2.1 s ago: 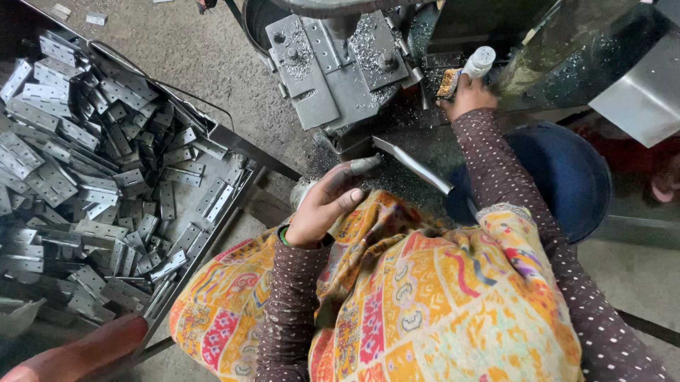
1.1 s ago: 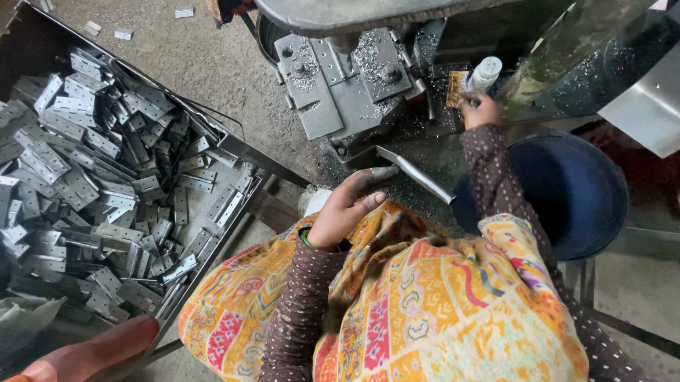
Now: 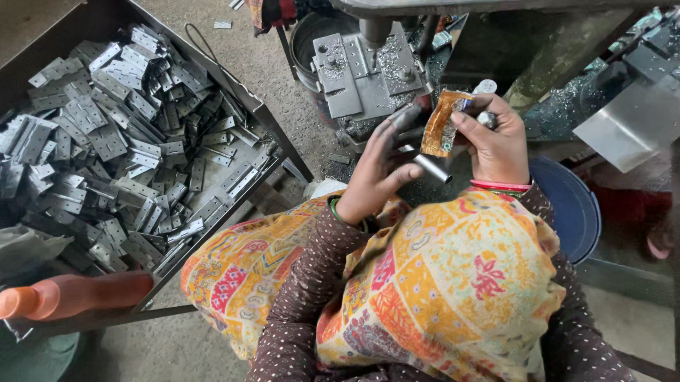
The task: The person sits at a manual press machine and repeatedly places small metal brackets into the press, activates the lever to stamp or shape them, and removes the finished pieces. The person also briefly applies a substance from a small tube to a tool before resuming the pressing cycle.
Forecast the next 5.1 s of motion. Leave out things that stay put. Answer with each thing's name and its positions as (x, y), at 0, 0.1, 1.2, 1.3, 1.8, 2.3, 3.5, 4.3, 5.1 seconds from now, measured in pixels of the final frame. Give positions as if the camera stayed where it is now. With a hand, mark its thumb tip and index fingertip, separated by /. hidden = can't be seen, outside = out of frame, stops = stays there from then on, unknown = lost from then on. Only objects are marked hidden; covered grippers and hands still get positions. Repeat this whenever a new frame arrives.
small foil sachet wrapper: (444, 122) (435, 128) (400, 158) (405, 160) (406, 171) (400, 172) (403, 177) (416, 176) (397, 183)
grey finger cap: (486, 120) (477, 123) (444, 170) (441, 174) (445, 169) (440, 176) (423, 183) (436, 167) (426, 174)
left hand: (424, 175)/(413, 115) (422, 167)/(409, 117) (398, 158)/(403, 138) (401, 160)/(406, 138) (406, 167)/(412, 146) (398, 164)/(400, 145) (394, 174)/(383, 133) (401, 187)/(408, 155) (399, 185)/(382, 137)
right hand: (457, 117)/(465, 106) (446, 122)/(454, 110) (411, 175)/(410, 161) (412, 174)/(412, 160) (417, 173)/(419, 159) (417, 178)/(408, 174) (415, 185)/(403, 168) (419, 169)/(415, 163) (400, 179)/(403, 171)

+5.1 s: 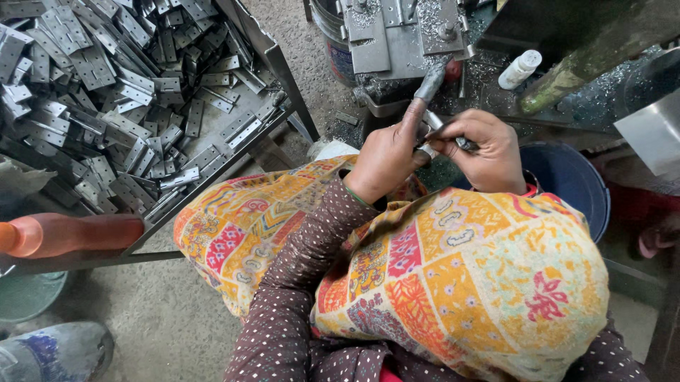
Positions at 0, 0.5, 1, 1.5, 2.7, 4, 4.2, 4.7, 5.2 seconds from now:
small foil sachet wrapper: (427, 150) (420, 132) (417, 130) (412, 136) (404, 123) (413, 138) (415, 143) (425, 141) hidden
grey finger cap: (465, 143) (461, 141) (444, 138) (461, 124) (469, 106) (434, 131) (429, 140) (435, 138) hidden
left hand: (426, 152)/(418, 95) (414, 133)/(414, 108) (418, 126)/(416, 107) (413, 128)/(412, 112) (405, 120)/(400, 97) (416, 136)/(412, 90) (418, 140)/(397, 79) (425, 137)/(384, 75) (429, 144)/(450, 126)
right hand: (434, 146)/(439, 136) (431, 135)/(431, 120) (432, 137)/(429, 118) (431, 137)/(422, 116) (489, 102)/(485, 88) (431, 145)/(422, 111) (424, 154)/(415, 120) (426, 154)/(420, 120) (428, 166)/(426, 134)

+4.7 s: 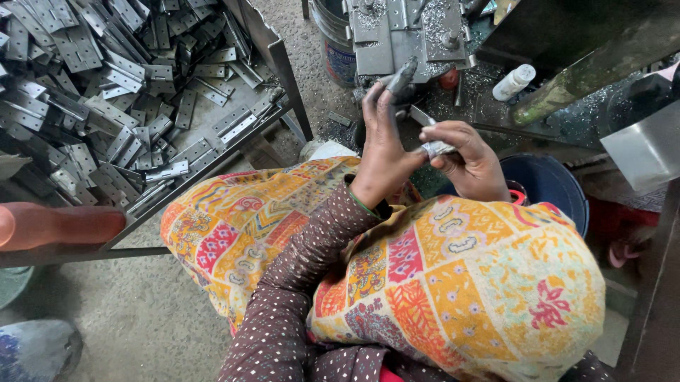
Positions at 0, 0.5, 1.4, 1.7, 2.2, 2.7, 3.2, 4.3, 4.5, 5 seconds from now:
small foil sachet wrapper: (431, 150) hidden hidden hidden (431, 163) (459, 148) hidden (427, 166) (429, 166) (443, 156)
grey finger cap: (442, 147) hidden hidden hidden hidden hidden hidden hidden hidden (430, 159)
left hand: (430, 145)/(396, 80) (438, 153)/(463, 137) (452, 179)/(490, 168) (441, 156)/(462, 126) (428, 162)/(432, 101) (420, 199)/(392, 97) (406, 172)/(393, 104) (342, 138)/(379, 70) (340, 148)/(365, 65) (343, 182)/(355, 80)
right hand: (433, 163)/(428, 128) (430, 174)/(431, 142) (427, 182)/(420, 173) (435, 177)/(428, 160) (426, 160)/(433, 148) (427, 149)/(440, 138) (422, 159)/(426, 147) (426, 181)/(423, 158) (424, 182)/(425, 153) (443, 173)/(445, 139)

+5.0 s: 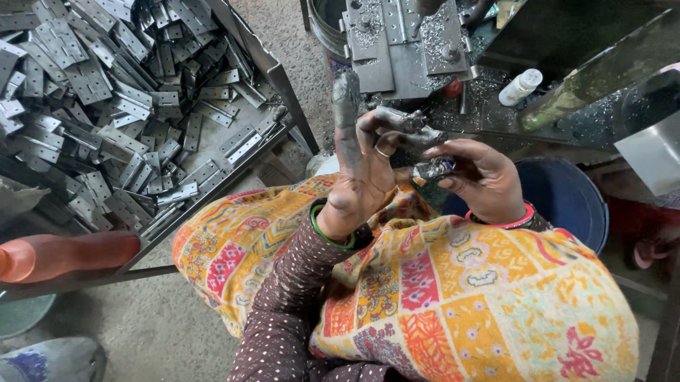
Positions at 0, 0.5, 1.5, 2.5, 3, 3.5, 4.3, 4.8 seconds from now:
small foil sachet wrapper: (441, 167) (442, 177) (445, 146) (431, 139) (436, 137) (430, 157) (419, 164) (412, 173)
grey finger cap: (427, 170) hidden hidden hidden hidden (443, 155) (432, 165) (424, 176)
left hand: (334, 204)/(346, 97) (328, 207)/(356, 100) (317, 139)/(361, 82) (371, 167)/(374, 91) (401, 174)/(385, 101) (420, 165)/(390, 103) (419, 164)/(387, 93) (418, 177)/(386, 92)
right hand: (441, 183)/(442, 149) (436, 194)/(435, 167) (434, 168)/(425, 161) (444, 145)/(438, 128) (444, 143)/(442, 124) (431, 171)/(430, 145) (429, 184)/(419, 148) (426, 194)/(414, 162)

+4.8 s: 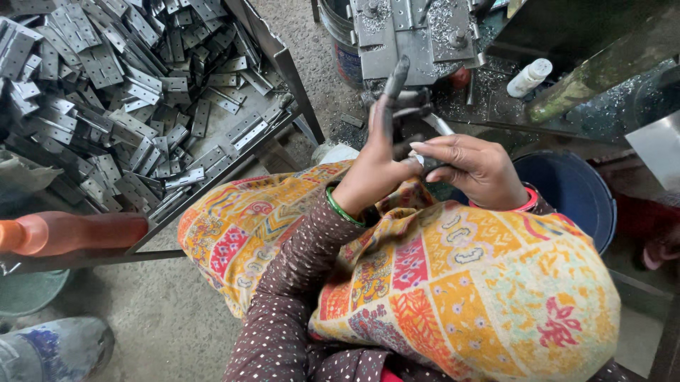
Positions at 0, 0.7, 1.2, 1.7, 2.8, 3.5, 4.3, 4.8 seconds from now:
grey finger cap: (429, 162) (439, 170) (438, 174) (438, 178) (398, 135) (311, 128) (403, 169) hidden
left hand: (423, 164)/(391, 77) (442, 165)/(437, 87) (435, 174)/(450, 105) (443, 172)/(440, 96) (406, 129)/(409, 96) (313, 119)/(305, 73) (406, 170)/(390, 117) (280, 79)/(252, 56)
right hand: (431, 181)/(419, 148) (439, 169)/(441, 158) (445, 187)/(442, 176) (441, 187)/(440, 174) (457, 145)/(458, 122) (442, 131)/(442, 118) (428, 128)/(428, 115) (464, 123)/(477, 104)

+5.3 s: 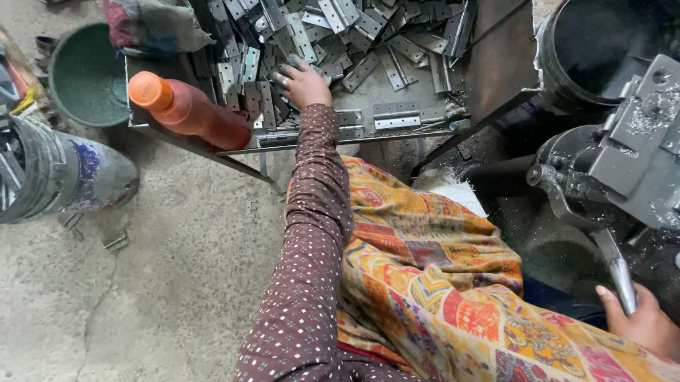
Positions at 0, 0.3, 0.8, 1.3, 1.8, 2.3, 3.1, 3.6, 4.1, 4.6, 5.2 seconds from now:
metal press lever handle: (613, 260) (610, 253) (612, 258) (613, 261) (559, 262) (568, 260) (558, 263) (564, 267) (573, 256) (569, 262) (587, 268)
steel hinge with holes: (319, 76) (297, 89) (543, 151) (679, 188) (678, 168) (678, 154) outside outside outside outside (675, 199)
left hand: (315, 74)/(293, 59) (321, 80)/(321, 73) (518, 162)/(556, 152) (641, 222)/(664, 190) (638, 196)/(656, 169) (645, 181)/(651, 161) (641, 166)/(659, 147) (654, 157)/(666, 139) (652, 151)/(646, 144) (656, 165)/(668, 147) (662, 203)/(662, 191)
right hand: (601, 291)/(631, 296) (592, 280)/(624, 284) (585, 279)/(615, 285) (587, 283)/(615, 287) (545, 277)/(559, 283) (552, 281)/(572, 284) (538, 278)/(555, 280) (551, 281)/(566, 287) (554, 276)/(572, 284) (551, 280)/(570, 286) (569, 286)/(587, 289)

